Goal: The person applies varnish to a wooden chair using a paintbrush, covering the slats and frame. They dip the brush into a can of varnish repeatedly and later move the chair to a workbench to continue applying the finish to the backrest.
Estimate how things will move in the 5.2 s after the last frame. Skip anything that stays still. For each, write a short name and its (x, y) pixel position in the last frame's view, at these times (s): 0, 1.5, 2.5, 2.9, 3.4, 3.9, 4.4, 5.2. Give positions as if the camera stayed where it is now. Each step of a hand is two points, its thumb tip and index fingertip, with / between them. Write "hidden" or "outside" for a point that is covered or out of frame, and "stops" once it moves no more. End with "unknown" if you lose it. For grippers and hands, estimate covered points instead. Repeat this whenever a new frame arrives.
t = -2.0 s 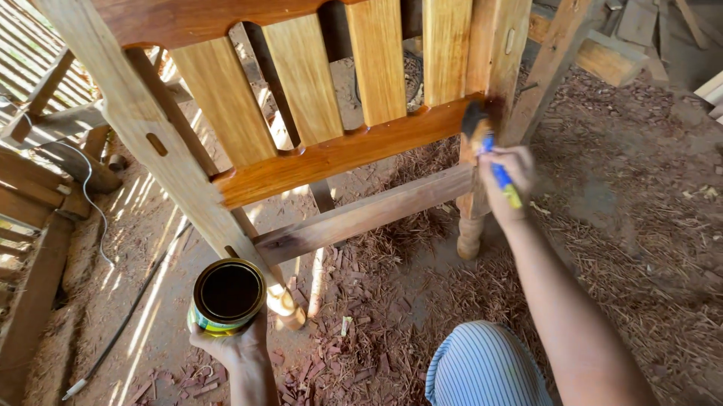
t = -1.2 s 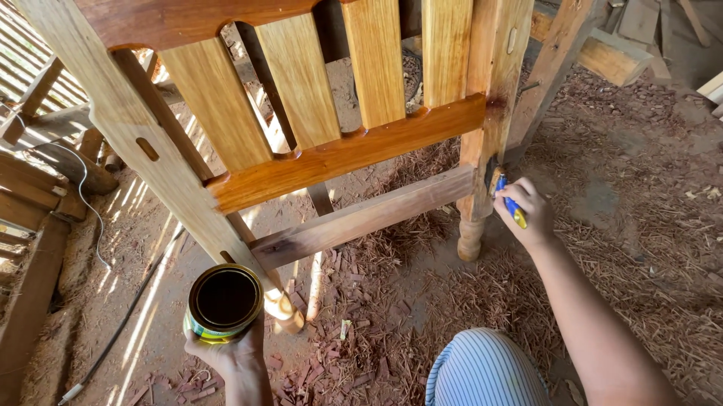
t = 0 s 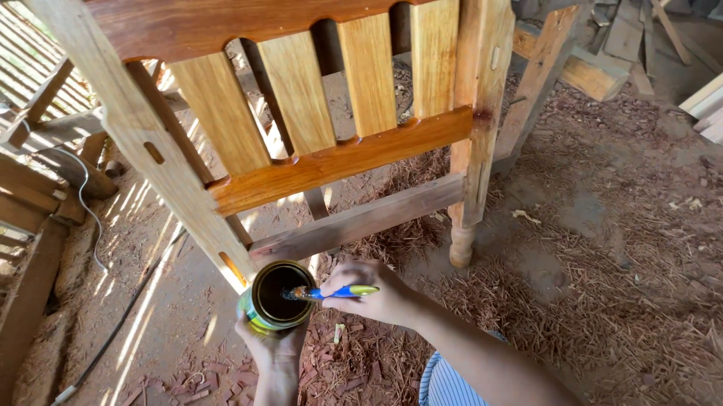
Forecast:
yellow-green varnish can: (277, 298) (287, 296) (274, 299) (266, 295) (258, 293) (253, 292) stops
blue-handled paintbrush: (324, 293) (312, 287) (287, 287) (306, 305) (248, 145) (174, 17) (142, 48) (193, 4)
left hand: (238, 311)/(267, 280) (251, 311)/(283, 284) (248, 310)/(267, 289) (233, 315)/(260, 282) (222, 313)/(245, 280) (220, 311)/(233, 283) stops
right hand: (325, 308)/(330, 293) (314, 304)/(313, 291) (288, 304)/(287, 290) (305, 321)/(304, 324) (255, 171)/(242, 162) (170, 39)/(173, 26) (140, 53)/(138, 54) (193, 11)/(194, 7)

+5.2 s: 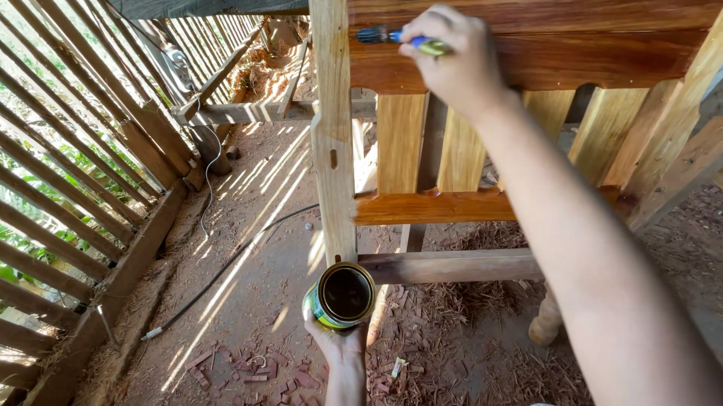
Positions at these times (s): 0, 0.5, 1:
blue-handled paintbrush: (403, 38) (644, 26) (631, 39)
right hand: (399, 44)/(405, 41) (645, 41)/(655, 37) (616, 40)/(625, 42)

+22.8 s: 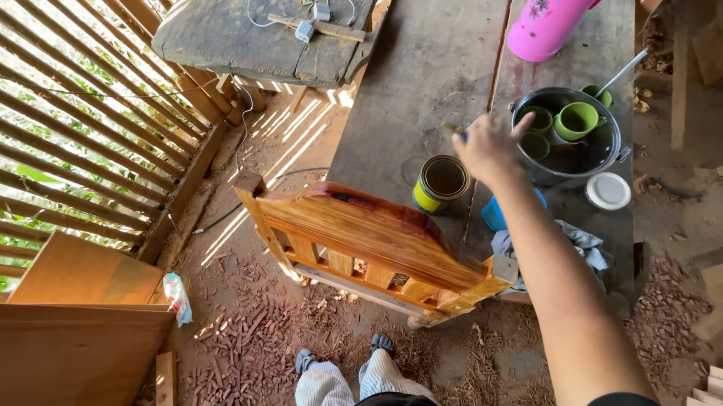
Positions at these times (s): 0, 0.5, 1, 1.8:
blue-handled paintbrush: (461, 133) (480, 174) (477, 181) (477, 184)
right hand: (455, 134)/(473, 132) (515, 164)/(500, 170) (504, 177)/(487, 191) (433, 229)/(441, 219)

